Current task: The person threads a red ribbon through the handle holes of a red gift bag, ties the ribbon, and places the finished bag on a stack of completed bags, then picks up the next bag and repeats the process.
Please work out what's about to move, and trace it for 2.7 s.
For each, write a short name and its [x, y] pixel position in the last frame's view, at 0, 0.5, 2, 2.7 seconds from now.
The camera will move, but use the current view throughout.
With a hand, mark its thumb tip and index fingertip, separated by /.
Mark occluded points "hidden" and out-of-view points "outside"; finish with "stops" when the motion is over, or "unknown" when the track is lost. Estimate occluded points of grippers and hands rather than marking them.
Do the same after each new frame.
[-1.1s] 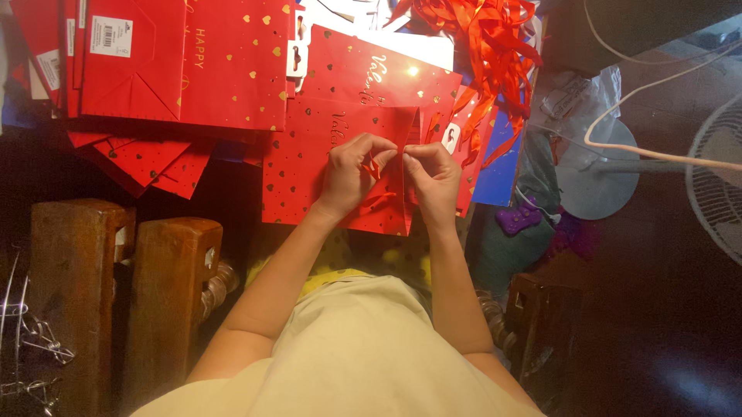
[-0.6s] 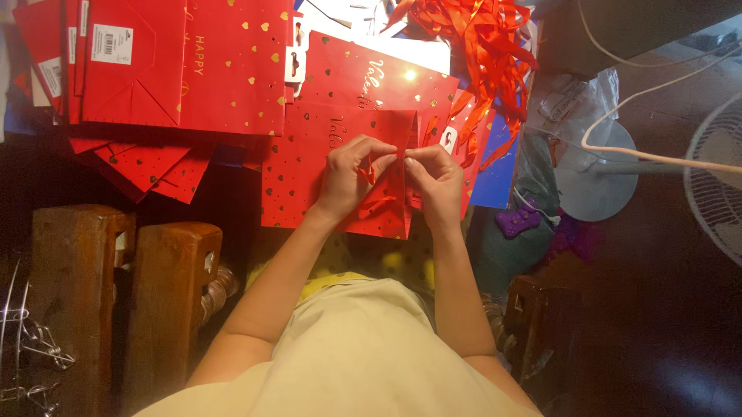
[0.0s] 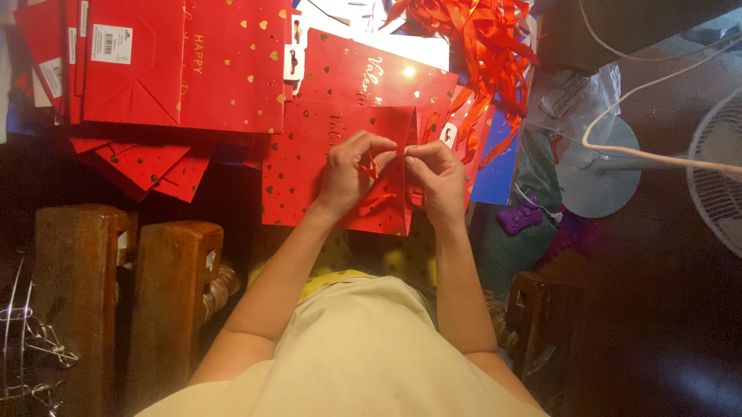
red ribbon handle: [369, 171] [367, 172] [326, 137] [326, 137]
left hand: [391, 154]/[388, 146] [393, 156]/[390, 138] [393, 195]/[379, 189] [396, 200]/[375, 199]
right hand: [409, 158]/[413, 154] [407, 158]/[408, 152] [417, 196]/[408, 182] [401, 206]/[399, 191]

